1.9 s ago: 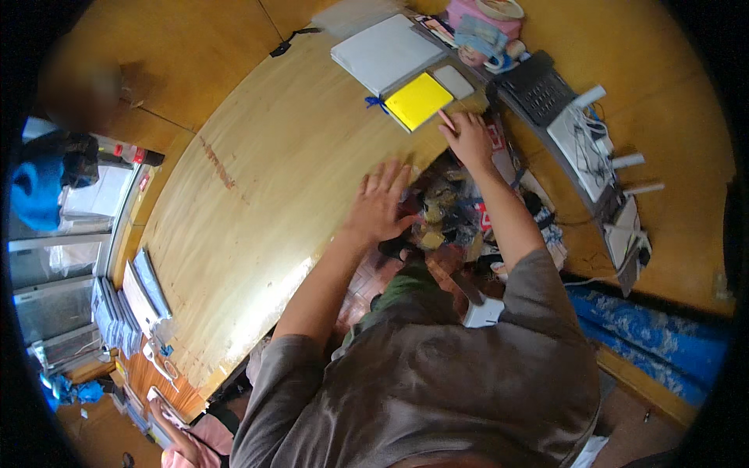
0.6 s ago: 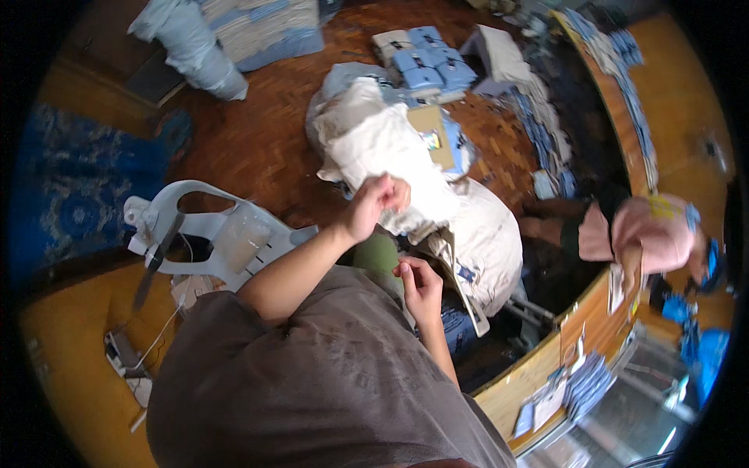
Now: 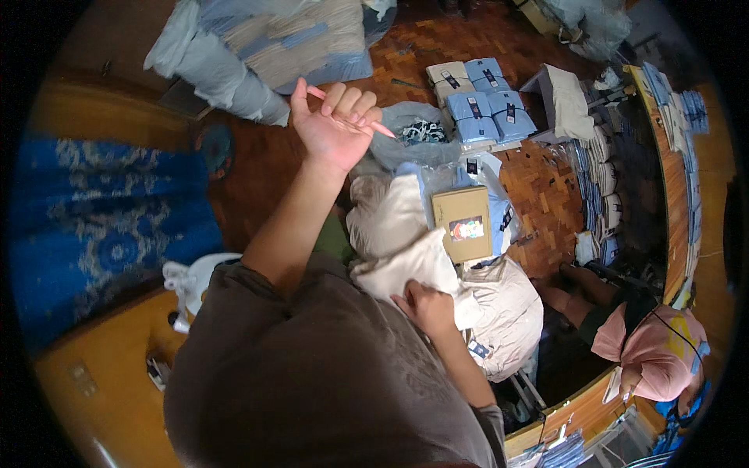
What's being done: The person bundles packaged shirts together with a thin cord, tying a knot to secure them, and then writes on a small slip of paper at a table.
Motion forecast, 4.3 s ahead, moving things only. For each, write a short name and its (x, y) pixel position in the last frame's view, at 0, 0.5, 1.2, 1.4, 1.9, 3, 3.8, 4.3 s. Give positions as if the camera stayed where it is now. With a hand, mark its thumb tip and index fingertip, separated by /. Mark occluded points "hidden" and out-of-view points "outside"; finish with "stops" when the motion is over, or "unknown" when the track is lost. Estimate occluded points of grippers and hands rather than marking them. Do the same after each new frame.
pink pen: (349, 111) (282, 25) hidden hidden hidden (673, 276) stops
left hand: (299, 78)/(323, 116) (265, 7)/(271, 28) outside outside outside (668, 207)/(669, 207) (669, 253)/(676, 254) (670, 251)/(676, 253)
right hand: (395, 297)/(414, 298) (411, 313)/(434, 317) outside outside outside/(527, 5) (674, 256)/(670, 256) (668, 261)/(667, 267) (666, 263)/(665, 266)

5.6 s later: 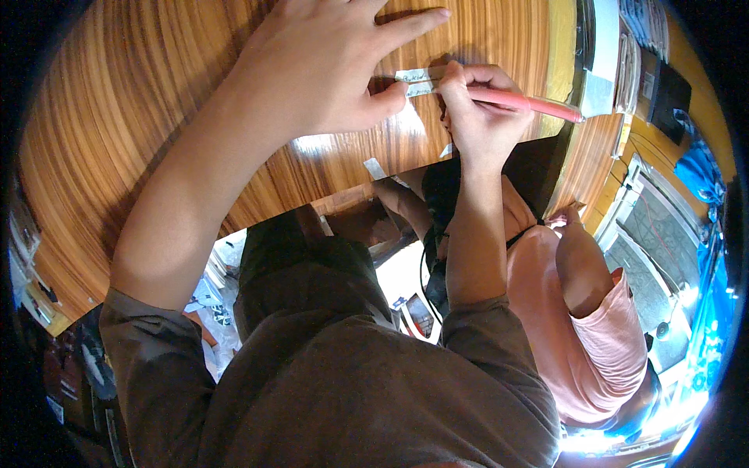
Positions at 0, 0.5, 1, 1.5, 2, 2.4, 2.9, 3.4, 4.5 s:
pink pen: (511, 101) (510, 100) (513, 110) (509, 103) (516, 104) (523, 107) (514, 224) (310, 314) hidden
right hand: (443, 69)/(454, 79) (444, 68)/(452, 80) (452, 71)/(457, 82) (443, 70)/(452, 80) (455, 65)/(458, 77) (468, 67)/(469, 81) (522, 168)/(500, 133) (299, 320)/(312, 300) (202, 340)/(169, 319)

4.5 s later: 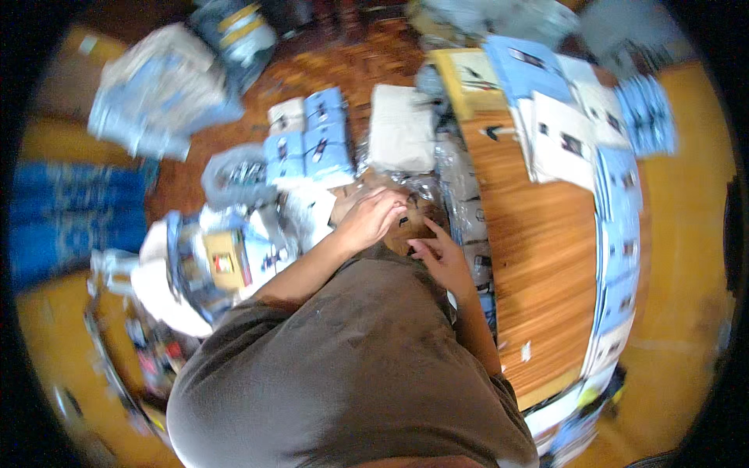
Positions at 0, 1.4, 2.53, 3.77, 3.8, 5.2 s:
left hand: (408, 215)/(404, 210) (263, 284)/(273, 293) (365, 307)/(380, 310) (324, 311)/(336, 316) (325, 312)/(336, 317) (205, 212)/(200, 226)
right hand: (419, 246)/(431, 221) (279, 219)/(271, 184) (360, 231)/(338, 219) (331, 258)/(325, 237) (329, 258)/(326, 238) (358, 95)/(363, 89)

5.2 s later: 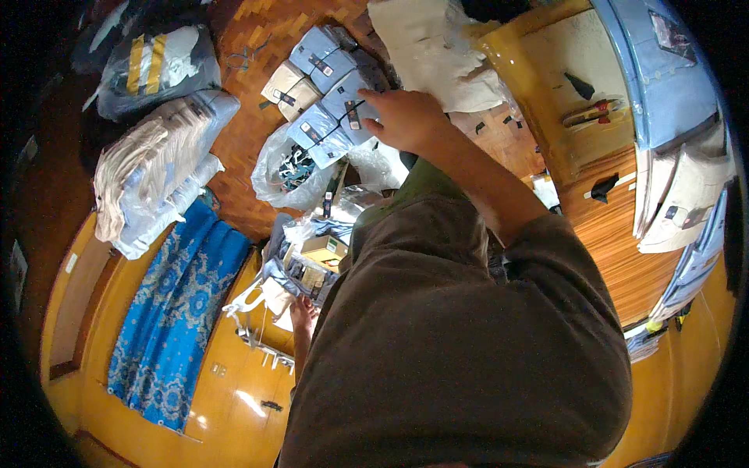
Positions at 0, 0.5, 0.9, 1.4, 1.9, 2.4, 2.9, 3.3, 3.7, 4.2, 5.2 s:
pink pen: hidden hidden hidden hidden (549, 354) (592, 325) stops
left hand: (301, 292)/(307, 304) (321, 298)/(318, 301) (354, 279)/(359, 284) (297, 234)/(309, 239) (534, 390)/(556, 388) (611, 274)/(634, 272) (610, 277)/(632, 277) (610, 279)/(632, 279) stops
right hand: (364, 124)/(362, 94) (395, 110)/(408, 72) (339, 154)/(329, 119) (343, 244)/(335, 211) (549, 344)/(552, 342) (596, 313)/(593, 313) (597, 306)/(593, 309) stops

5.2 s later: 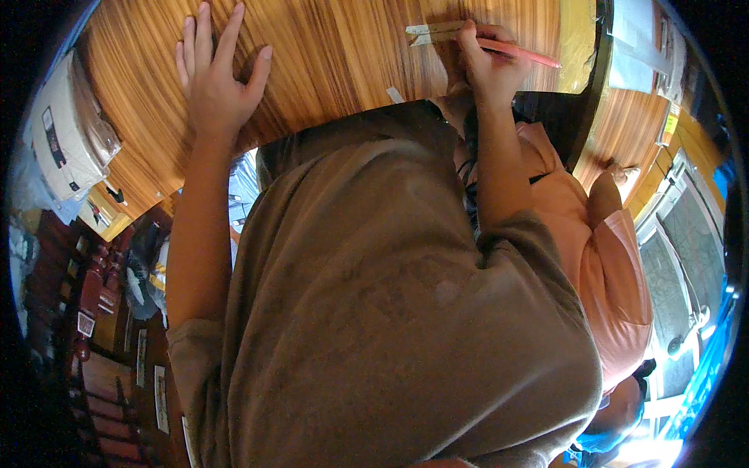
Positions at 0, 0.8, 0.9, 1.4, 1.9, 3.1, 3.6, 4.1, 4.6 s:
pink pen: (511, 49) (515, 50) (518, 48) (323, 98) (222, 290) hidden hidden hidden hidden
left hand: (273, 44)/(249, 1) (266, 44)/(243, 3) (260, 50)/(231, 10) (236, 140)/(248, 87) (219, 293)/(201, 284) (251, 271)/(261, 266) (256, 269)/(266, 256) (269, 313)/(270, 302) (294, 331)/(285, 326)
right hand: (464, 26)/(471, 30) (471, 24)/(473, 31) (479, 23)/(477, 29) (303, 91)/(322, 62) (227, 270)/(215, 260) (176, 260)/(173, 255) (172, 339)/(178, 338) (222, 409)/(223, 412) (278, 363)/(286, 362)

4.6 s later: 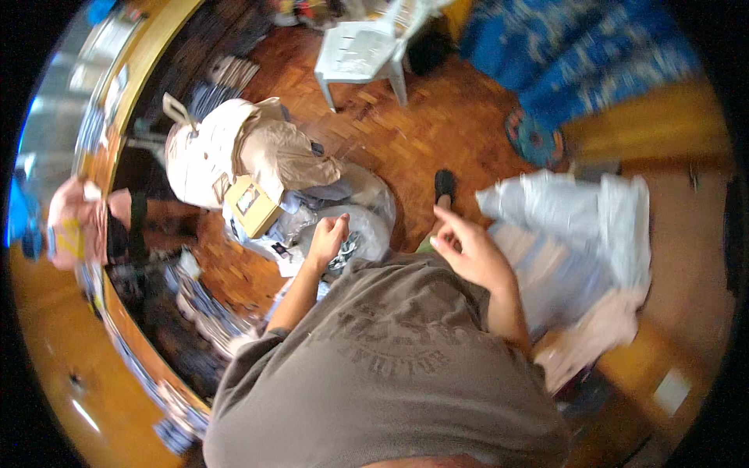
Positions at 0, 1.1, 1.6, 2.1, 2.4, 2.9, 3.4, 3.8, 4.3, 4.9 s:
left hand: (346, 212)/(344, 238) (234, 150)/(250, 158) (167, 114)/(182, 120) (177, 33)/(177, 36) (187, 0)/outside outside outside outside outside outside
right hand: (431, 247)/(436, 206) (267, 130)/(275, 119) (176, 98)/(170, 109) (177, 26)/(180, 25) outside outside outside outside outside outside

